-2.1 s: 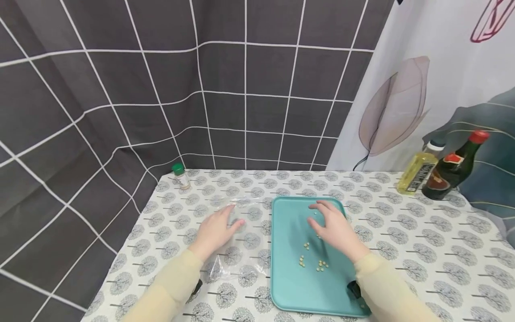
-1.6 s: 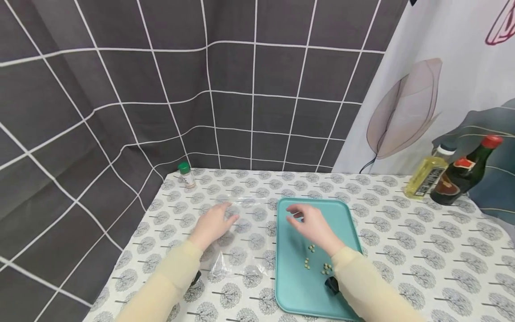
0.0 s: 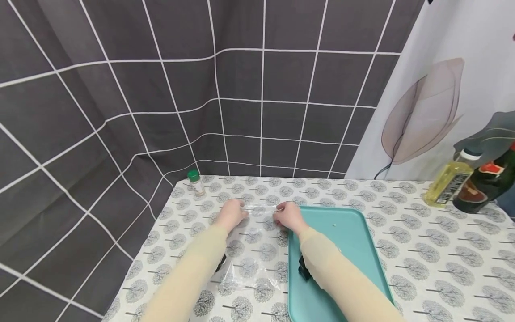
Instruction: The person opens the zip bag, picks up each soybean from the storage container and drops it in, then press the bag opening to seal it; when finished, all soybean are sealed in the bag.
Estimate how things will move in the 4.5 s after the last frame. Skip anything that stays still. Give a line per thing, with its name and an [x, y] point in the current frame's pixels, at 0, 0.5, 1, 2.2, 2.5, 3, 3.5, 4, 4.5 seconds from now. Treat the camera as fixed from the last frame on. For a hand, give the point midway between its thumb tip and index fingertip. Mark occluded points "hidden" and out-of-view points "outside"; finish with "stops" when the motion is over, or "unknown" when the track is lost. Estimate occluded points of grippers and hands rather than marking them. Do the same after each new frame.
clear plastic zip bag: [257, 248] [256, 248] [256, 247] [256, 260] [259, 266] [257, 272] [258, 274] [258, 275] [254, 263]
left hand: [249, 211] [249, 203] [252, 204] [259, 218] [271, 226] [282, 227] [287, 233] [293, 237] [298, 240]
right hand: [278, 213] [276, 206] [276, 210] [277, 218] [278, 228] [281, 234] [285, 244] [289, 247] [293, 250]

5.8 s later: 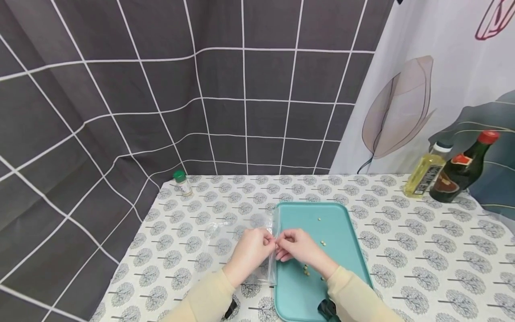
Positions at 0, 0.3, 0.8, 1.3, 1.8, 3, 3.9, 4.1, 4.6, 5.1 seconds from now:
clear plastic zip bag: [239, 243] [237, 244] [234, 243] [235, 244] [237, 244] [256, 246] stops
left hand: [278, 245] [277, 248] [270, 246] [272, 242] [272, 244] [260, 245] [252, 243] [249, 242] [245, 243] [243, 243]
right hand: [279, 246] [280, 249] [284, 249] [286, 251] [289, 252] [300, 252] [303, 252] [304, 251] [308, 253] [309, 253]

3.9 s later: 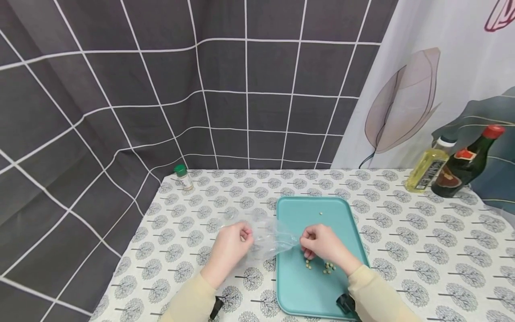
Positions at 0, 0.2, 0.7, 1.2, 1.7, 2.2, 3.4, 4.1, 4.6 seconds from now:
left hand: [254, 238] [252, 236] [247, 237] [246, 238] [258, 240] [258, 239] [268, 245] [264, 241] [261, 239]
right hand: [305, 246] [306, 246] [310, 247] [311, 247] [304, 248] [306, 243] [283, 255] [284, 257] [285, 253]

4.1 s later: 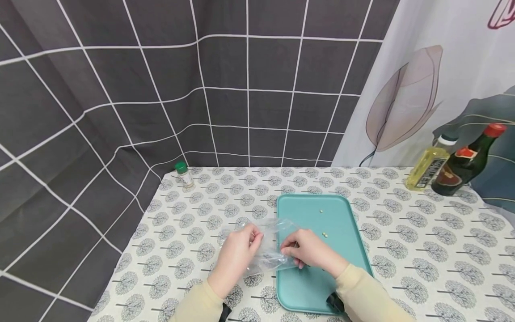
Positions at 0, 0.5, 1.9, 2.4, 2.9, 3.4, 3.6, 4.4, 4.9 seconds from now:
clear plastic zip bag: [259, 245] [260, 243] [244, 240] [245, 239] [248, 238] [247, 247] stops
left hand: [264, 238] [262, 236] [283, 264] [278, 269] [272, 261] [274, 239] [275, 241] [272, 240] [271, 240]
right hand: [284, 254] [285, 250] [287, 255] [289, 254] [293, 258] [288, 275] [287, 280] [305, 245] [322, 238]

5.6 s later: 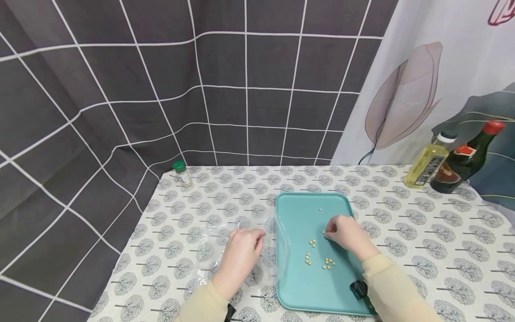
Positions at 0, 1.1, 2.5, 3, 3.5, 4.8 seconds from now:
left hand: [268, 237] [272, 238] [278, 240] stops
right hand: [331, 237] [313, 243] [306, 242] [319, 237] [325, 232] [321, 235]

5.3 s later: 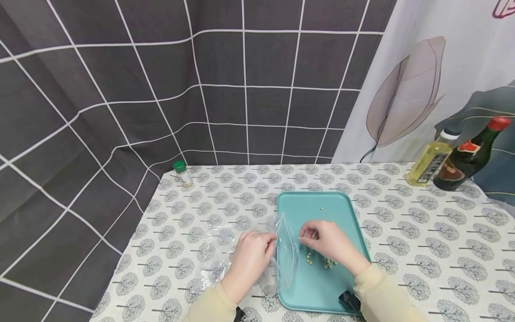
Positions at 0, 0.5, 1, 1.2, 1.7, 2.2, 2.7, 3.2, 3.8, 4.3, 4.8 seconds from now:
soybean: [300, 238] [280, 258] hidden hidden hidden hidden hidden hidden hidden hidden hidden
soybean: [315, 245] [315, 245] [315, 245] [315, 245] [315, 245] [314, 246] [314, 247] [305, 244] [293, 256] hidden hidden
right hand: [304, 241] [296, 245] [305, 241] [312, 241] [322, 248] [319, 249] [318, 248] [310, 246] [302, 249] [307, 245] [315, 241]

